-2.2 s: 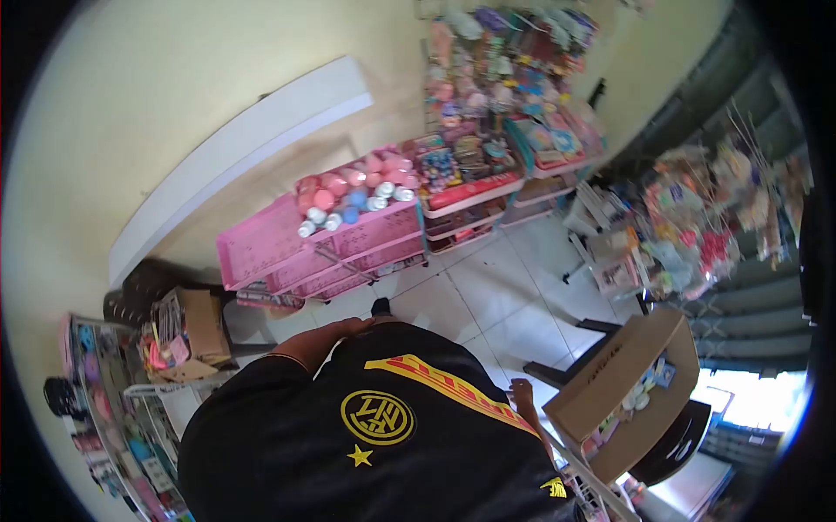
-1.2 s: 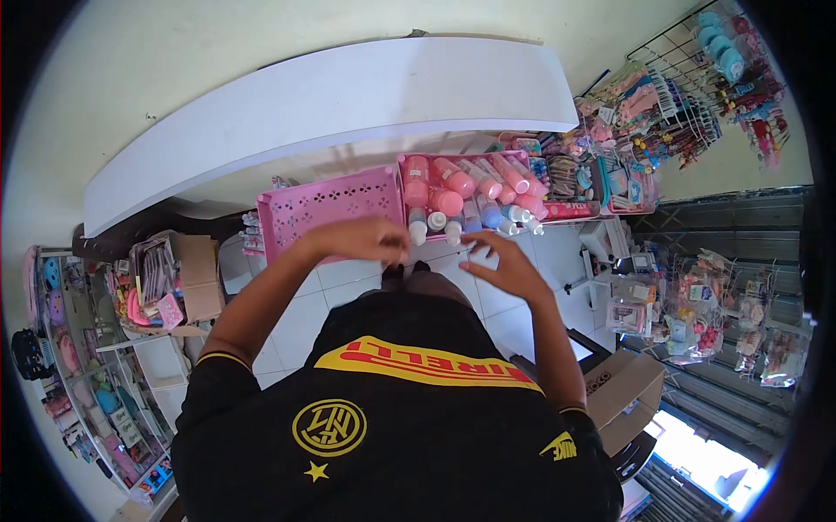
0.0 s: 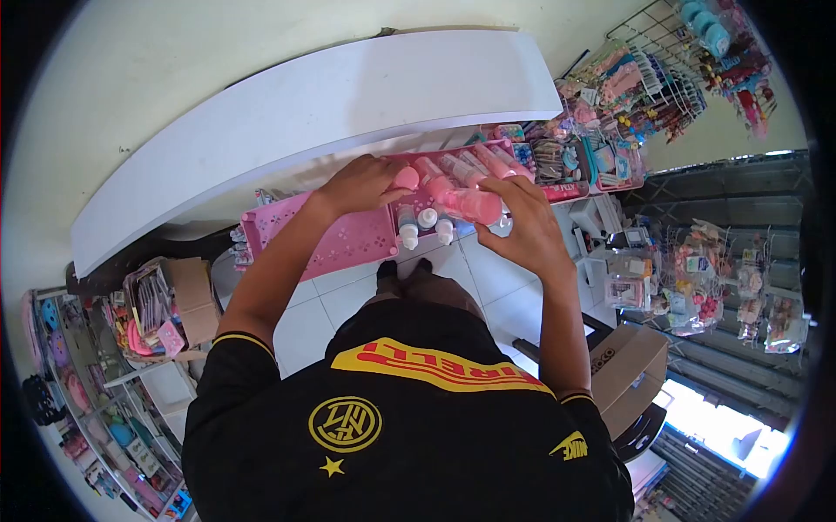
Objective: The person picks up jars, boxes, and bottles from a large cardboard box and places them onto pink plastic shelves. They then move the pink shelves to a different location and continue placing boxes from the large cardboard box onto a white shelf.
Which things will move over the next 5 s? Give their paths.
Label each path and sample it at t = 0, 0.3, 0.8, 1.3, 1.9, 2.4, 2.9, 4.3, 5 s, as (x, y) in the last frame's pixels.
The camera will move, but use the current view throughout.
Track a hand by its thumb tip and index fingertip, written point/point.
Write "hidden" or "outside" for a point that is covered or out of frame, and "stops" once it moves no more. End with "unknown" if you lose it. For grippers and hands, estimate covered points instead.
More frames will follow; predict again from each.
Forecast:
wide pink bottle: (473, 205) (523, 231) (597, 306) (632, 382) (588, 407) (598, 407) stops
wide pink bottle: (402, 179) (401, 180) (570, 292) (624, 338) (651, 352) (601, 397) (586, 411) stops
left hand: (400, 196)/(403, 167) (403, 208)/(400, 169) (582, 257)/(593, 283) (648, 323)/(641, 340) (670, 350)/(658, 361) (620, 396)/(627, 394) (616, 399)/(621, 394) (478, 348)/(464, 343) (414, 188)/(445, 174)
right hand: (486, 225)/(486, 184) (535, 255)/(554, 210) (630, 300)/(610, 285) (647, 392)/(648, 383) (595, 417)/(594, 411) (619, 401)/(609, 401) (619, 406)/(616, 409) (576, 373)/(598, 371) (509, 314)/(514, 294)

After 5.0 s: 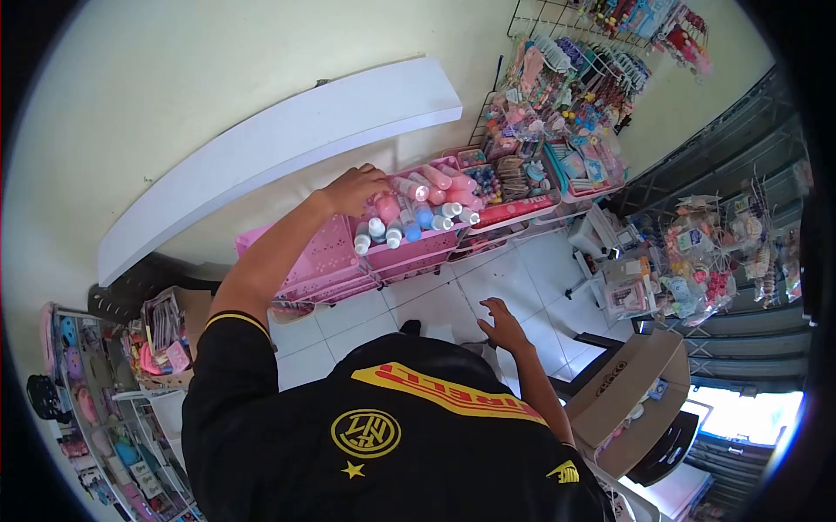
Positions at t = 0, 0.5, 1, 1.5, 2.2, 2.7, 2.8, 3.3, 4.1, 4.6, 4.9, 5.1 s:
wide pink bottle: (384, 204) (369, 189) (293, 266) (320, 244) (560, 275) (692, 369) (675, 387) (595, 437) hidden hidden hidden hidden
slim pink-capped bottle: (436, 176) (436, 176) (439, 178) (464, 180) (655, 323) (681, 389) (669, 402) (592, 428) hidden hidden hidden hidden
left hand: (363, 204)/(388, 189) (363, 206)/(376, 181) (303, 272)/(285, 247) (331, 260)/(316, 228) (582, 270)/(585, 278) (697, 372)/(698, 362) (676, 389)/(686, 377) (637, 387)/(652, 392) (620, 376)/(621, 370) (497, 329)/(490, 325) (453, 314)/(446, 312) (399, 281)/(391, 278)
right hand: (481, 322)/(484, 302) (494, 271)/(498, 254) (457, 191)/(456, 172) (486, 183)/(495, 151) (659, 305)/(653, 300) (686, 379)/(685, 368) (677, 398)/(674, 391) (610, 438)/(604, 443) (678, 412)/(678, 414) (605, 302)/(605, 300) (521, 273)/(523, 265) (466, 237)/(467, 226)

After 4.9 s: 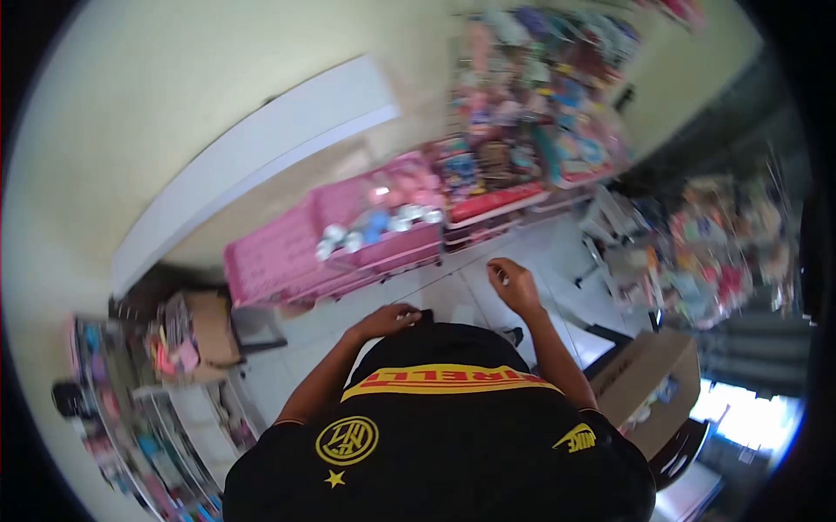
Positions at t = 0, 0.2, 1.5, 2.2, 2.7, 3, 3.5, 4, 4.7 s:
white bottle with blue label: (325, 245) (325, 245) (358, 224) (663, 379) (623, 430) (587, 442) (583, 443) (583, 443) hidden
white bottle with blue label: (353, 238) (353, 238) (439, 245) (635, 428) (592, 444) (592, 452) (586, 451) (586, 451) hidden
left hand: (418, 316)/(417, 313) (354, 286)/(349, 282) (339, 201)/(367, 198) (677, 377)/(669, 381) (623, 438)/(630, 437) (585, 441)/(592, 443) (604, 439)/(602, 436) (612, 382)/(623, 384) (444, 348)/(442, 344)
right hand: (490, 273)/(492, 265) (416, 241)/(415, 229) (426, 231)/(423, 225) (656, 433)/(652, 431) (611, 446)/(613, 455) (609, 454)/(607, 465) (610, 445)/(609, 449) (620, 437)/(624, 442) (516, 344)/(518, 335)

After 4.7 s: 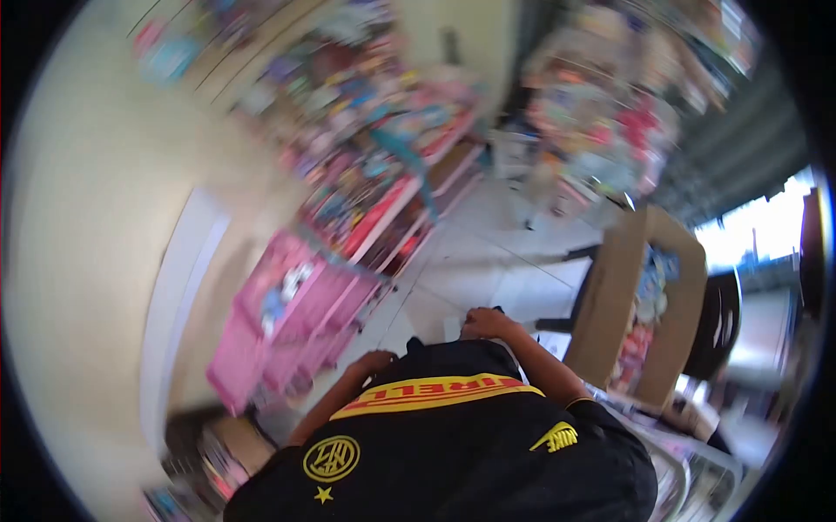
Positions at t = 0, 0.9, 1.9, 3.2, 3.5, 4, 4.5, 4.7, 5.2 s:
white bottle with blue label: hidden (248, 327) (234, 347) (660, 328) (624, 356) (624, 359) (622, 362) (622, 362) hidden
white bottle with blue label: hidden (280, 295) (316, 279) (627, 364) (612, 375) stops
left hand: (397, 365)/(398, 362) (266, 330)/(256, 317) (229, 333)/(237, 318) (660, 332)/(654, 333) (624, 359)/(623, 354) (617, 355)/(609, 352) (640, 349)/(638, 347) (658, 323)/(667, 316) (405, 343)/(394, 344)
right hand: (464, 326)/(466, 317) (281, 308)/(257, 292) (293, 268)/(292, 264) (647, 365)/(643, 366) (626, 370)/(620, 380) (618, 369)/(616, 381) (615, 353)/(620, 356) (616, 357)/(631, 358) (524, 386)/(523, 383)

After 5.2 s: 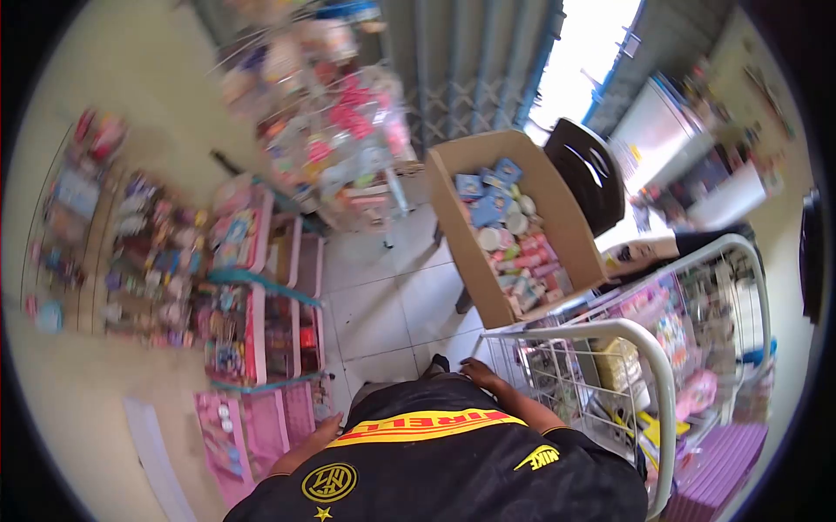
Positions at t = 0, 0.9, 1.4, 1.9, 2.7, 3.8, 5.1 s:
white bottle with blue label: (224, 427) (224, 427) (213, 445) (266, 455) (420, 277) (521, 243) hidden
white bottle with blue label: (222, 414) (222, 414) (215, 427) (281, 440) (478, 279) (530, 276) (530, 276)
left hand: (345, 412)/(343, 419) (228, 455)/(218, 452) (218, 452)/(209, 448) (240, 452)/(246, 436) (424, 252)/(441, 251) (522, 227)/(520, 228) (380, 351)/(370, 353)
right hand: (460, 370)/(461, 368) (233, 425)/(215, 416) (220, 430)/(214, 421) (265, 422)/(273, 432) (486, 265)/(477, 261) (512, 238)/(514, 243) (470, 370)/(468, 373)

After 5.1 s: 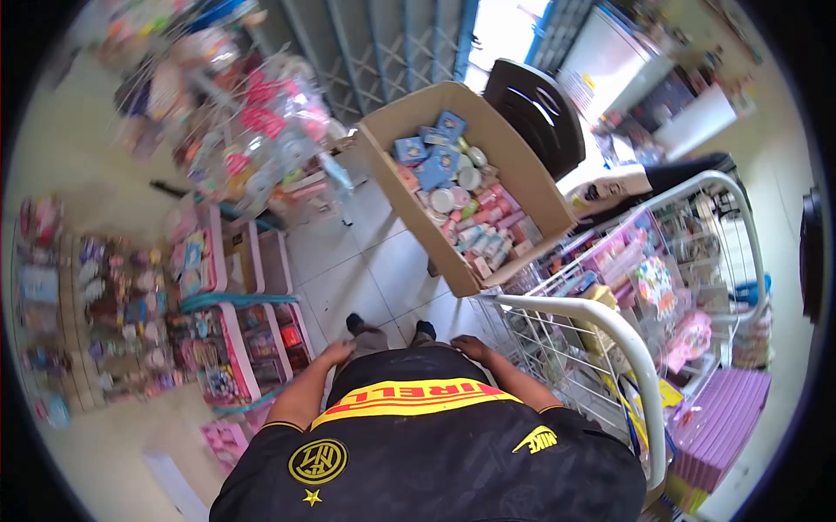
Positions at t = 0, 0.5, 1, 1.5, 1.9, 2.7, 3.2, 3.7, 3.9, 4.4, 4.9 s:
clear blue-capped bottle: (248, 485) (248, 485) (248, 485) (247, 485) (224, 503) (319, 310) (398, 192) (441, 183) (454, 190) hidden hidden
clear blue-capped bottle: (242, 467) (242, 467) (242, 467) (241, 466) (210, 464) (363, 297) (439, 216) (461, 232) (461, 231) (456, 220) hidden
left hand: (356, 341)/(348, 344) (342, 421)/(350, 420) (260, 494)/(252, 490) (259, 491)/(250, 484) (220, 508)/(213, 500) (298, 293)/(323, 285) (396, 166)/(412, 181) (453, 172)/(451, 175) (455, 198)/(454, 188) (449, 202)/(459, 191) (346, 338)/(343, 345)
right hand: (450, 341)/(449, 342) (426, 324)/(425, 321) (246, 462)/(228, 463) (248, 473)/(242, 482) (205, 482)/(193, 472) (347, 318)/(356, 290) (432, 198)/(438, 201) (461, 214)/(471, 218) (462, 217)/(475, 223) (468, 200)/(475, 198) (423, 338)/(425, 335)

